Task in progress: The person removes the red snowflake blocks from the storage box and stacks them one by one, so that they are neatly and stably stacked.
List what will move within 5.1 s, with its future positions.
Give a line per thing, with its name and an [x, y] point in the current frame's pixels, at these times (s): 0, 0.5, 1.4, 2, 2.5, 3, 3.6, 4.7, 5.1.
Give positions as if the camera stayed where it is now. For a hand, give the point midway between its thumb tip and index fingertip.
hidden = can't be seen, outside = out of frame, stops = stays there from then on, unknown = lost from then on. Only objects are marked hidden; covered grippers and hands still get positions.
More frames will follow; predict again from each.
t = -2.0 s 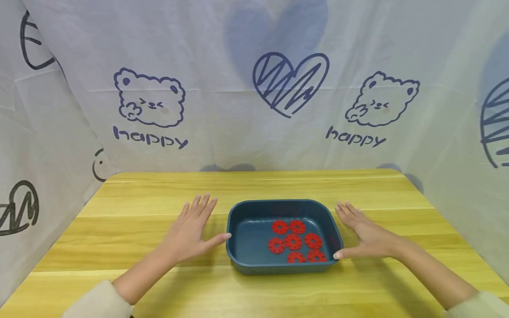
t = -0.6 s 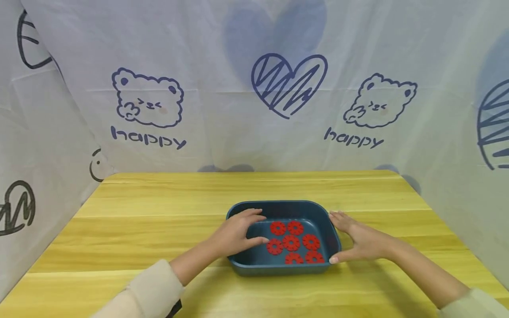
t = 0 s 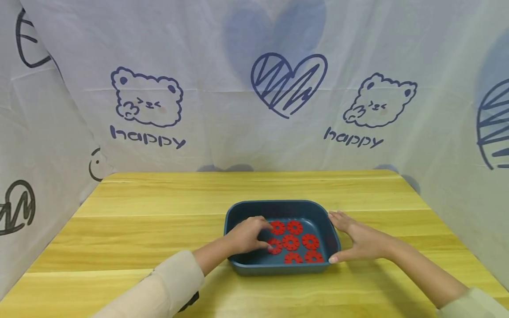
red snowflake block: [274, 246] [274, 246] [275, 245] [270, 242] [268, 237] [261, 231] [250, 229] [223, 224] [212, 225]
left hand: [270, 236] [267, 239] [268, 241] [264, 236] [263, 232] [256, 228] [245, 226] [220, 224] [210, 225]

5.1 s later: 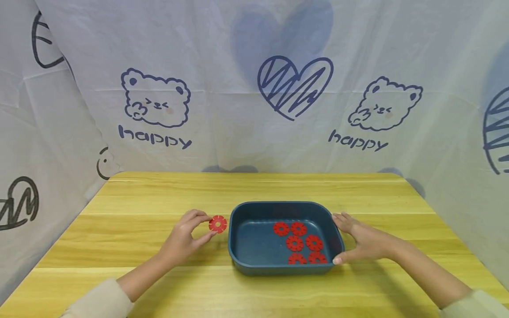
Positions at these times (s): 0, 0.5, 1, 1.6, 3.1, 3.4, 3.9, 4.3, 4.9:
red snowflake block: [218, 224] [208, 234] [202, 241] stops
left hand: [215, 224] [206, 233] [200, 239] [199, 240] [213, 211] [224, 210] [240, 208] [250, 206] [270, 209]

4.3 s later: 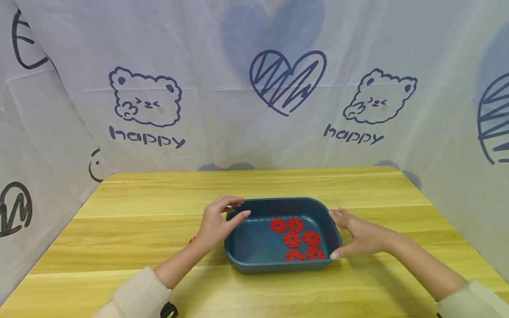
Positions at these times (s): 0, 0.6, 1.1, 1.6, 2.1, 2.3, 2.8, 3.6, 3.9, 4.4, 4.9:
left hand: [246, 205] [266, 207] [276, 209] [277, 216] [270, 223] stops

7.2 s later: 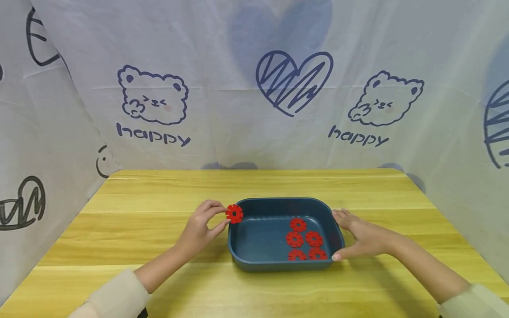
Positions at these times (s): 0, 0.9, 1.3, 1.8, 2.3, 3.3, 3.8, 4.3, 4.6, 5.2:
red snowflake block: [234, 214] [211, 229] [205, 235] [200, 239] stops
left hand: [228, 214] [207, 228] [201, 233] [197, 236] [195, 237] [195, 237] [195, 237] [195, 237] [194, 235] [196, 216]

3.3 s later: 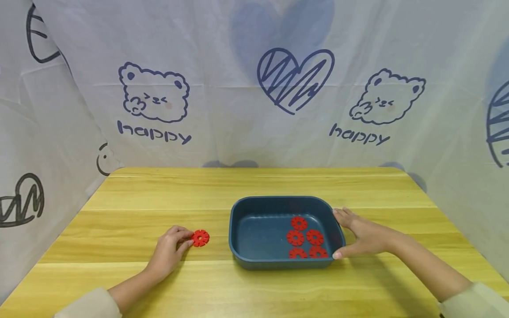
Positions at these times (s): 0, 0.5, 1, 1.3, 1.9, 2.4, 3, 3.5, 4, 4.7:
left hand: [195, 235] [196, 234] [196, 234] [195, 233] [197, 214] [217, 202] [235, 199] [253, 207] [268, 208] [286, 212]

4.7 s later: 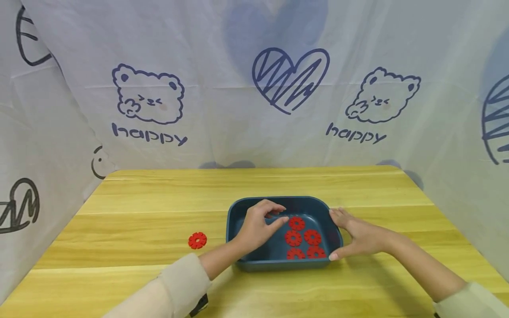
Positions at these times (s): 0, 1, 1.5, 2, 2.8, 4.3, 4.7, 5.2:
red snowflake block: [293, 238] [293, 238] [293, 238] [294, 239] [291, 238] [276, 228] [272, 225] [265, 221]
left hand: [284, 212] [286, 230] [284, 234] [285, 234] [282, 234] [270, 223] [266, 223] [258, 221]

